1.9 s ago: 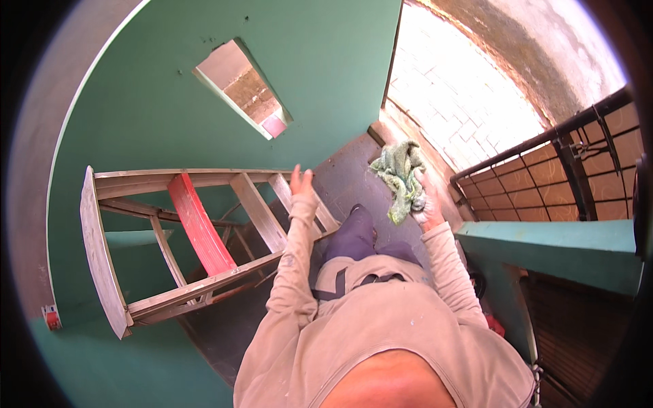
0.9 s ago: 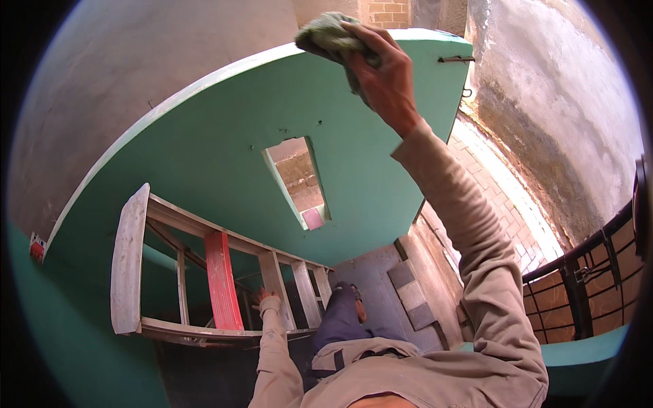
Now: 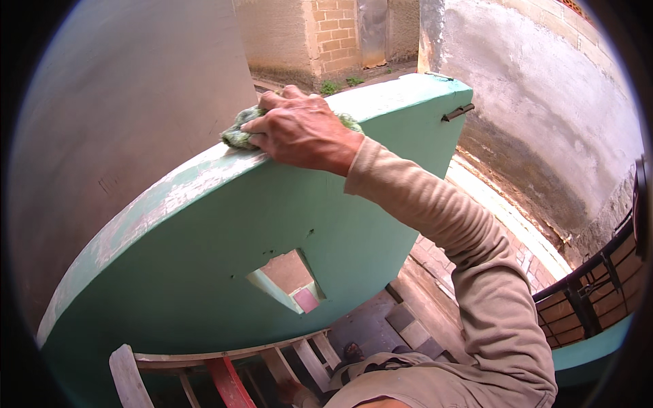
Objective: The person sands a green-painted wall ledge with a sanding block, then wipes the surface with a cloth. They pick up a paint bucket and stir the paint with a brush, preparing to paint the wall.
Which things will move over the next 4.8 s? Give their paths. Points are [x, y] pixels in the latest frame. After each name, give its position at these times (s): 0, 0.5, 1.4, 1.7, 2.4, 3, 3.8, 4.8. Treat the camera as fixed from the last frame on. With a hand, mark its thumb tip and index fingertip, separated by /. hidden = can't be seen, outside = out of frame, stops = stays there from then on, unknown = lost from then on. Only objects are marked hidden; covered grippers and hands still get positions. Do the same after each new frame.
green cloth: [248, 129] [398, 89] [241, 135] [152, 193] [226, 148] [136, 205] [90, 249] [83, 237]
left hand: [291, 380]/[282, 381] [290, 379]/[280, 381] [297, 380]/[279, 387] [305, 379]/[280, 385] [306, 378]/[281, 384] [307, 375]/[280, 382] [326, 407]/[305, 389] unknown
right hand: [255, 138]/[253, 128] [407, 91]/[402, 85] [259, 128]/[248, 124] [163, 201]/[157, 190] [243, 154]/[232, 134] [154, 209]/[142, 198] [92, 252]/[98, 239] [80, 252]/[86, 233]

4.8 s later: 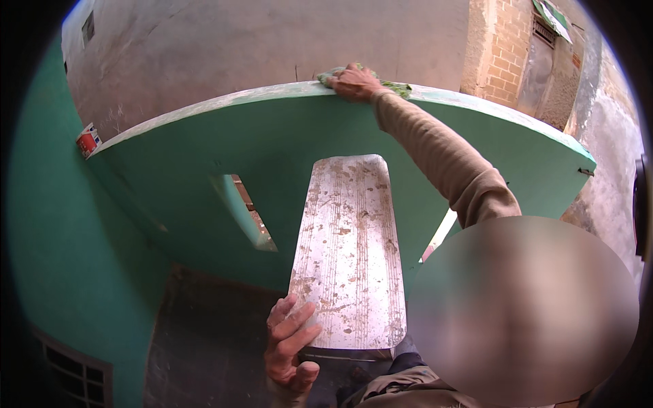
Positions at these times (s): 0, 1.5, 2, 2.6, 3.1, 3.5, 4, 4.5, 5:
green cloth: [333, 78] [312, 82] [220, 96] [320, 82] [312, 87] [327, 24] [317, 76] [291, 80] [195, 102]
left hand: [312, 371]/[309, 330] [286, 365]/[323, 330] [276, 362]/[322, 328] [283, 356]/[325, 327] [282, 363]/[323, 331] [292, 361]/[322, 334] [304, 358]/[319, 336] [259, 330]/[263, 310] [256, 335]/[262, 324]
right hand: [326, 83]/[329, 79] [303, 84]/[316, 84] [233, 90]/[228, 88] [344, 63]/[340, 62] [308, 91]/[324, 68] [334, 19]/[352, 8] [324, 77]/[331, 60] [285, 81]/[306, 75] [194, 106]/[208, 97]

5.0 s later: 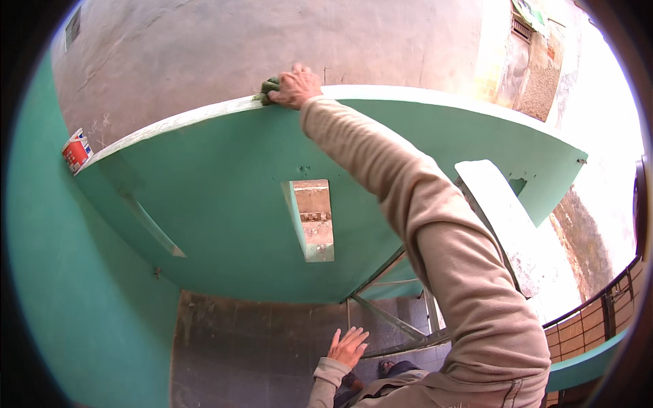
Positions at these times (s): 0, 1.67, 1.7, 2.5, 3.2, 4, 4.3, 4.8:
green cloth: [270, 91] [407, 82] [406, 82] [324, 86] [301, 91] [278, 93] [246, 103] [198, 112]
left hand: [365, 346]/[367, 333] [322, 364]/[321, 356] [321, 364]/[320, 355] [280, 322]/[280, 317] [269, 309]/[269, 306] [257, 305]/[258, 302] [261, 296]/[264, 292] [259, 289]/[261, 284]
right hand: [273, 94]/[286, 86] [408, 84]/[418, 78] [409, 85]/[418, 78] [330, 89]/[335, 78] [312, 95]/[307, 78] [294, 98]/[276, 84] [266, 106]/[242, 99] [204, 112]/[197, 104]

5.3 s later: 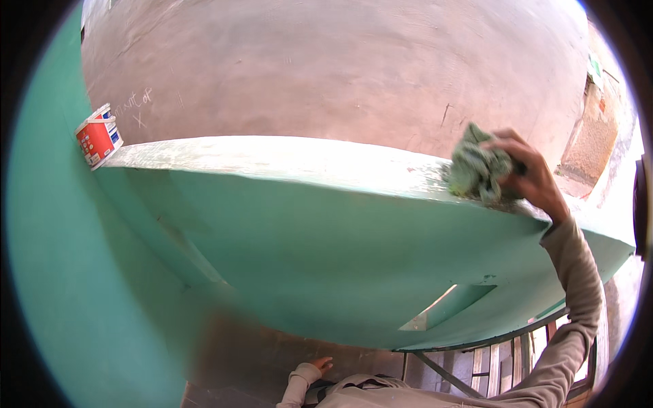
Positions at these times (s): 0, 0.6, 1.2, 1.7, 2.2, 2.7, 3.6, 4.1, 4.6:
green cloth: [477, 165] [287, 152] [355, 121] [241, 148] [198, 127] [263, 127] [156, 152] [170, 108] [164, 128]
left hand: [332, 366]/[332, 358] [322, 358]/[322, 350] [309, 364]/[310, 357] [297, 351]/[299, 343] [293, 353]/[295, 346] [291, 357]/[291, 351] [245, 333]/[248, 329] [239, 327]/[243, 322] [232, 334]/[236, 330]
right hand: [502, 182]/[484, 150] [305, 162]/[285, 141] [376, 126]/[356, 102] [261, 159]/[235, 141] [202, 128]/[200, 117] [278, 125]/[263, 105] [168, 158]/[154, 146] [169, 103]/[174, 95] [173, 128]/[165, 113]

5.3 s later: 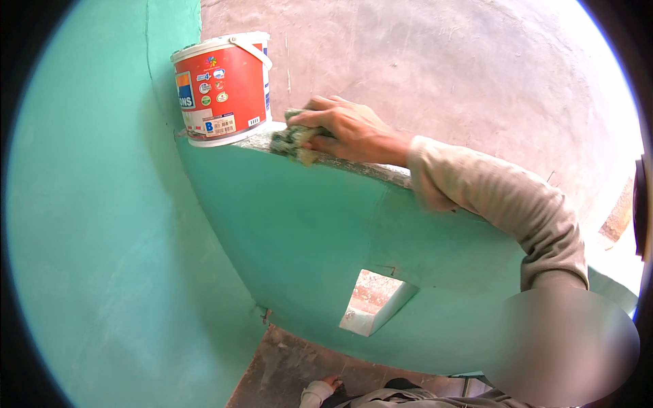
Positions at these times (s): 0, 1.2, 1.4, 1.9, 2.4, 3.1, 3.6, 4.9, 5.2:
green cloth: [301, 138] [493, 169] [487, 176] [432, 148] hidden hidden hidden hidden hidden
red and white paint bucket: [223, 90] [223, 90] [223, 90] [223, 90] [223, 90] [230, 89] [237, 84] [228, 104] [227, 96]
left hand: [340, 381]/[339, 375] [320, 336]/[328, 332] [237, 223]/[236, 210] [183, 95]/[175, 87] [178, 60]/[180, 73] [193, 40]/[189, 58] [192, 32]/[190, 45] [191, 65]/[187, 78] [186, 74]/[184, 88]
right hand: [309, 143]/[291, 125] [523, 180]/[517, 155] [520, 195]/[513, 169] [457, 158]/[448, 125] [349, 52]/[359, 51] [259, 29]/[266, 36] [269, 22]/[269, 28] [258, 44]/[264, 59] [259, 52]/[274, 68]

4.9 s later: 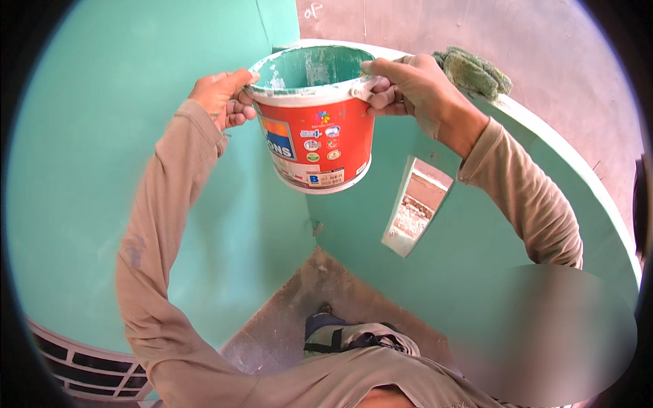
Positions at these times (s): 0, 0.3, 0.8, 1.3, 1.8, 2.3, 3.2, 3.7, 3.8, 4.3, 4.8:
red and white paint bucket: [315, 120] [316, 117] [318, 128] [342, 197] [346, 221] [349, 228] [348, 213] stops
left hand: [256, 71]/[250, 83] [255, 91]/[250, 100] [260, 130]/[257, 130] [303, 210]/[297, 198] [320, 231]/[317, 224] [326, 236]/[322, 229] [333, 238]/[334, 227] [357, 239]/[363, 249] [359, 235]/[363, 245] [394, 196]/[396, 192] [324, 188]/[330, 188]
right hand: [366, 64]/[371, 84] [369, 81]/[381, 92] [370, 117]/[384, 120] [373, 205]/[387, 191] [366, 232]/[375, 224] [369, 240]/[376, 234] [373, 235]/[372, 232] [401, 96]/[387, 109] outside unknown

